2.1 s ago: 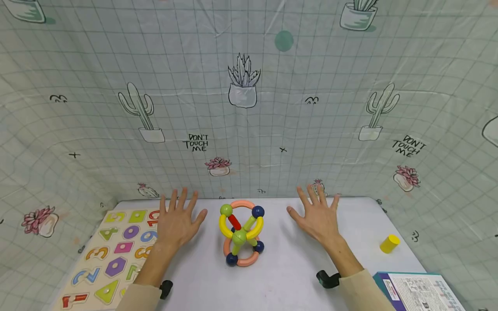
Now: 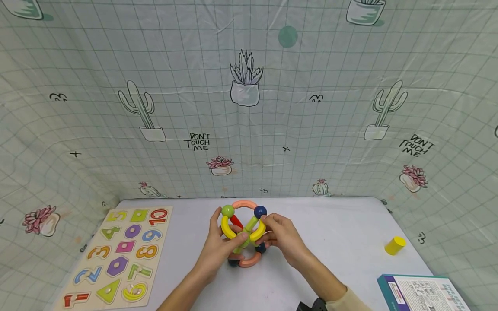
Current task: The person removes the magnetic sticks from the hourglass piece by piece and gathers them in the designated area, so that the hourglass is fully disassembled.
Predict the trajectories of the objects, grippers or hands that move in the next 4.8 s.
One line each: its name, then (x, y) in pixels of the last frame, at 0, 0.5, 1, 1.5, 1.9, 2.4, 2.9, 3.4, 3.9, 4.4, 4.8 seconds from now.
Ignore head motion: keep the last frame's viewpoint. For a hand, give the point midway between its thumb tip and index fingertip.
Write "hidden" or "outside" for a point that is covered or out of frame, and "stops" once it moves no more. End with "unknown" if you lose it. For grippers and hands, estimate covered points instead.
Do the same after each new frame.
yellow curved magnetic stick: (260, 231) (260, 231) (260, 231) (262, 232) (263, 232) (263, 232) (263, 232) (263, 230) (271, 224) (273, 227) (283, 227)
right hand: (262, 220) (264, 220) (262, 221) (259, 227) (259, 236) (259, 235) (259, 235) (260, 233) (267, 226) (268, 225) (281, 224)

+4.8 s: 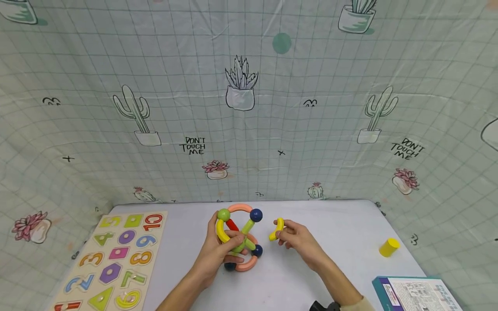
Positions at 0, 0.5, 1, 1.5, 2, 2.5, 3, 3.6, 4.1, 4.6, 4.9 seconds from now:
yellow curved magnetic stick: (279, 230) (284, 242) (285, 246) (281, 248) (281, 253) (282, 254) (281, 254) (283, 265) stops
left hand: (236, 220) (234, 219) (233, 219) (234, 220) (234, 221) (235, 220) (235, 220) (230, 218) (223, 215) stops
right hand: (277, 227) (284, 236) (285, 240) (283, 243) (281, 246) (282, 247) (282, 244) (265, 212) (253, 218) stops

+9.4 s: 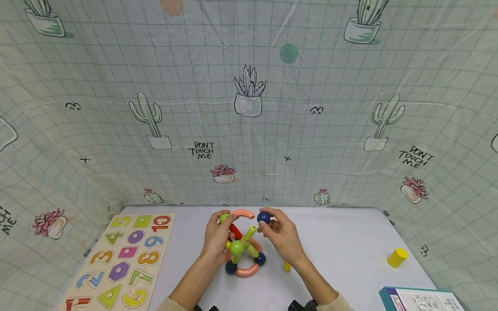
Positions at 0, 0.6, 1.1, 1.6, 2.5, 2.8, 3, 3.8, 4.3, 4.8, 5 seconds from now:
dark blue magnetic ball: (264, 219) (264, 219) (277, 217) (276, 218) stops
right hand: (261, 216) (263, 216) (277, 215) (277, 216) (278, 216) (278, 216) (279, 215) (250, 232) stops

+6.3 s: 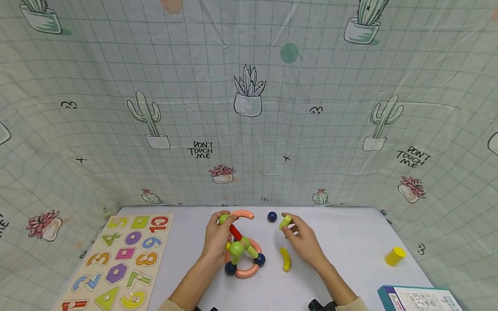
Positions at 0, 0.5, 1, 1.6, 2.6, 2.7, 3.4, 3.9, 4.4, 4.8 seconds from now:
light green straight magnetic stick: (285, 223) (294, 228) (295, 231) (292, 235) (294, 233) (293, 234) hidden hidden hidden hidden
pink curved magnetic stick: (243, 213) (243, 213) (243, 213) (243, 213) (243, 213) (243, 213) (247, 215) (250, 217) (257, 213) (268, 213)
right hand: (283, 220) (296, 225) (295, 228) (292, 231) (295, 229) (295, 228) (251, 211) (246, 218) (252, 214) (263, 213)

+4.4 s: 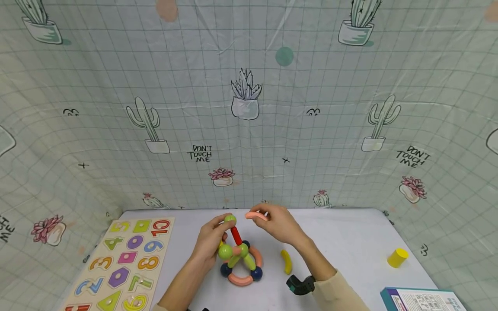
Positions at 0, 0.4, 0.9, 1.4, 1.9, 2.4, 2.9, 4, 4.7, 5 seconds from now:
pink curved magnetic stick: (257, 215) (267, 215) (281, 226) (293, 252) (293, 258) (292, 262) (290, 263) (290, 272) stops
right hand: (252, 216) (262, 215) (279, 226) (291, 243) (291, 249) (291, 254) (289, 254) (245, 221) (248, 221) (249, 221)

